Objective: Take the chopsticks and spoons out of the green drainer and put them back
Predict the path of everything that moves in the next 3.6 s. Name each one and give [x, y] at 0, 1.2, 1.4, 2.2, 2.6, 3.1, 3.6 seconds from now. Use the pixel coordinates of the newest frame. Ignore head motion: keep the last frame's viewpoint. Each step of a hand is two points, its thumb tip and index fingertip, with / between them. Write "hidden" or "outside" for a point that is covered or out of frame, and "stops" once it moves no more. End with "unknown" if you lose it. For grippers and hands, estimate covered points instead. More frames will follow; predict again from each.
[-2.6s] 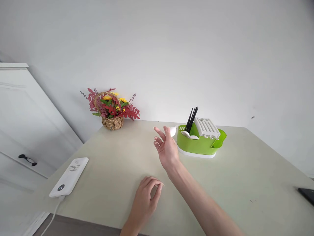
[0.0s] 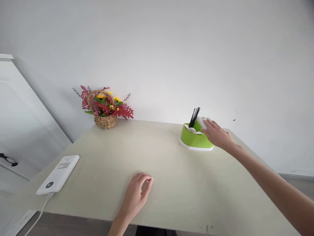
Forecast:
green plastic cutlery drainer: [196, 137] [225, 134] stops
right hand: [204, 128]/[202, 121] [204, 181]/[202, 167] stops

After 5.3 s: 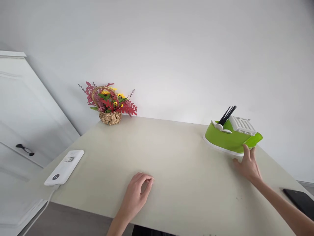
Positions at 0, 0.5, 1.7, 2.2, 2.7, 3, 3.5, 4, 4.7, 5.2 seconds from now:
green plastic cutlery drainer: [232, 138] [205, 139] [180, 142] stops
bunch of black chopsticks: [226, 116] [226, 116] [226, 116] [226, 116] [163, 123] [149, 109] [111, 155] [112, 155] [119, 148] [116, 160]
left hand: [153, 180]/[155, 185] [152, 180]/[154, 184] [149, 169]/[149, 172] [179, 115]/[170, 111] [174, 110]/[171, 116] [135, 97]/[137, 101] [121, 130]/[121, 133] [122, 144]/[122, 145] [125, 143]/[123, 140] [168, 135]/[169, 131]
right hand: [234, 156]/[243, 144] [208, 162]/[214, 147] [190, 169]/[194, 150] [195, 166]/[206, 151] [194, 167]/[204, 151] [194, 168]/[204, 153] [192, 170]/[203, 156] [192, 170]/[202, 157] [193, 170]/[200, 157] [194, 169]/[197, 158]

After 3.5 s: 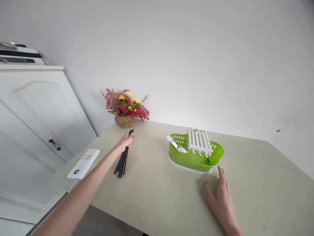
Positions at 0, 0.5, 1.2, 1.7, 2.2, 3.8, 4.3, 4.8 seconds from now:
bunch of black chopsticks: [124, 155] [125, 156] [131, 149] [122, 168] stops
bunch of white soup spoons: [175, 145] [175, 145] [175, 145] [175, 145] [179, 143] [165, 120] [156, 132] [146, 144]
left hand: [134, 132]/[134, 135] [134, 146]/[134, 147] [137, 145]/[135, 142] [181, 141]/[181, 137] [187, 147]/[185, 144] [158, 103]/[158, 112] unknown
right hand: [206, 181]/[219, 167] [206, 182]/[219, 168] [207, 181]/[216, 168] [208, 181]/[212, 168] [209, 181]/[211, 169] [209, 181]/[210, 171] stops

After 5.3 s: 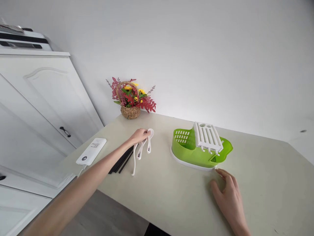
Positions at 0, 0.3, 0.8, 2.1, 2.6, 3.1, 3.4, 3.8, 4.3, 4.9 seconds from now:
green plastic cutlery drainer: [200, 147] [200, 147] [200, 147] [191, 137] [161, 123] [152, 120] stops
bunch of black chopsticks: [123, 159] [123, 159] [123, 159] [123, 159] [123, 159] [123, 159] [128, 154] [127, 155] [128, 156] [131, 148]
bunch of white soup spoons: [142, 147] [146, 154] [148, 157] stops
left hand: [153, 133]/[147, 138] [156, 140]/[150, 144] [159, 142]/[154, 146] [205, 131]/[207, 119] [164, 116]/[164, 108] [141, 139]/[140, 130] [123, 160]/[120, 152] [122, 163]/[119, 154] [126, 167]/[120, 155] [129, 158]/[128, 152]
right hand: [215, 180]/[217, 171] [215, 181]/[217, 171] [216, 180]/[217, 170] [217, 179]/[216, 171] [217, 178]/[216, 171] [215, 180]/[215, 172] [214, 192]/[212, 182] [215, 199]/[214, 188] stops

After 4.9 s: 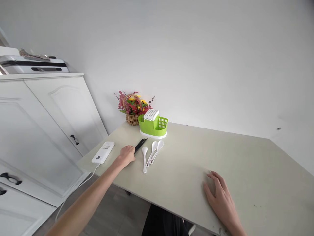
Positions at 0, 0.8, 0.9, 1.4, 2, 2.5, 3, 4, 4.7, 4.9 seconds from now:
bunch of black chopsticks: [137, 147] [155, 143] [170, 148] [185, 162] [184, 171] stops
bunch of white soup spoons: [152, 154] [152, 154] [152, 154] [152, 154] [152, 154] [156, 148] [161, 149] [214, 167] [218, 176] [213, 181]
left hand: [136, 156]/[135, 152] [152, 152]/[149, 153] [166, 155]/[163, 155] [185, 172]/[184, 161] [160, 168]/[152, 160] [156, 154]/[151, 144] [156, 156]/[157, 154] [208, 183]/[212, 174] [220, 192]/[213, 173] [186, 137]/[182, 128]
right hand: [207, 184]/[207, 176] [207, 184]/[207, 176] [207, 183]/[207, 176] [208, 182]/[207, 175] [208, 183]/[206, 176] [208, 182]/[206, 176] [209, 182]/[207, 176] [221, 173]/[227, 162] [222, 182]/[232, 171] [224, 187]/[236, 176]

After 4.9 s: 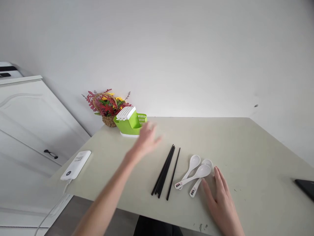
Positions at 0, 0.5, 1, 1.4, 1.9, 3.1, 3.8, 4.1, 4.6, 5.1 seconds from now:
green plastic cutlery drainer: [130, 123] [142, 123] [179, 126] [186, 129] stops
black chopstick: hidden hidden hidden hidden hidden [161, 169] [161, 166] [159, 167] [150, 158] [144, 155]
left hand: [162, 137]/[157, 126] [140, 115]/[137, 110] [188, 119]/[184, 111] [188, 128]/[190, 120] [156, 168]/[155, 172] [157, 178]/[155, 180] [154, 177]/[154, 177] [153, 177]/[152, 172] [141, 166]/[139, 168] [135, 167]/[137, 166]
right hand: [204, 183]/[215, 168] [209, 180]/[219, 169] [211, 181]/[219, 170] [210, 182]/[218, 171] [213, 183]/[219, 173] [203, 149]/[201, 137] [215, 160]/[224, 150] [219, 162]/[223, 154] [222, 164]/[223, 156] [221, 166]/[222, 157]

